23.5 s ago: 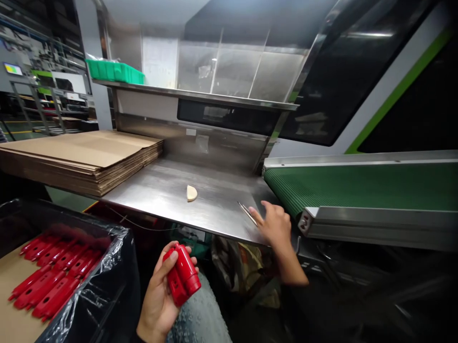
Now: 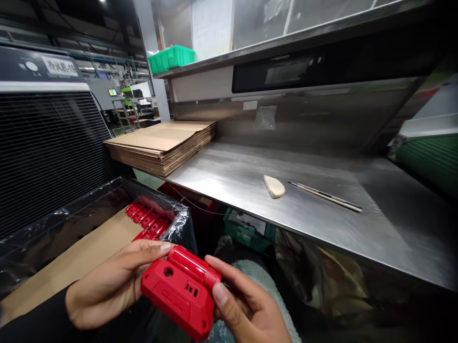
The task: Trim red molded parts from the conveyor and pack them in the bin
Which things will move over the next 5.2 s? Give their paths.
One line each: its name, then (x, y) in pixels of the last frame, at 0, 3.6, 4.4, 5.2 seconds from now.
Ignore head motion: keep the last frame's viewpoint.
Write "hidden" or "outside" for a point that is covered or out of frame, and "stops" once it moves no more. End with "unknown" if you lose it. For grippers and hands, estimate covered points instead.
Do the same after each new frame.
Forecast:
pair of red molded parts on a sprue: hidden hidden (344, 302) (308, 277)

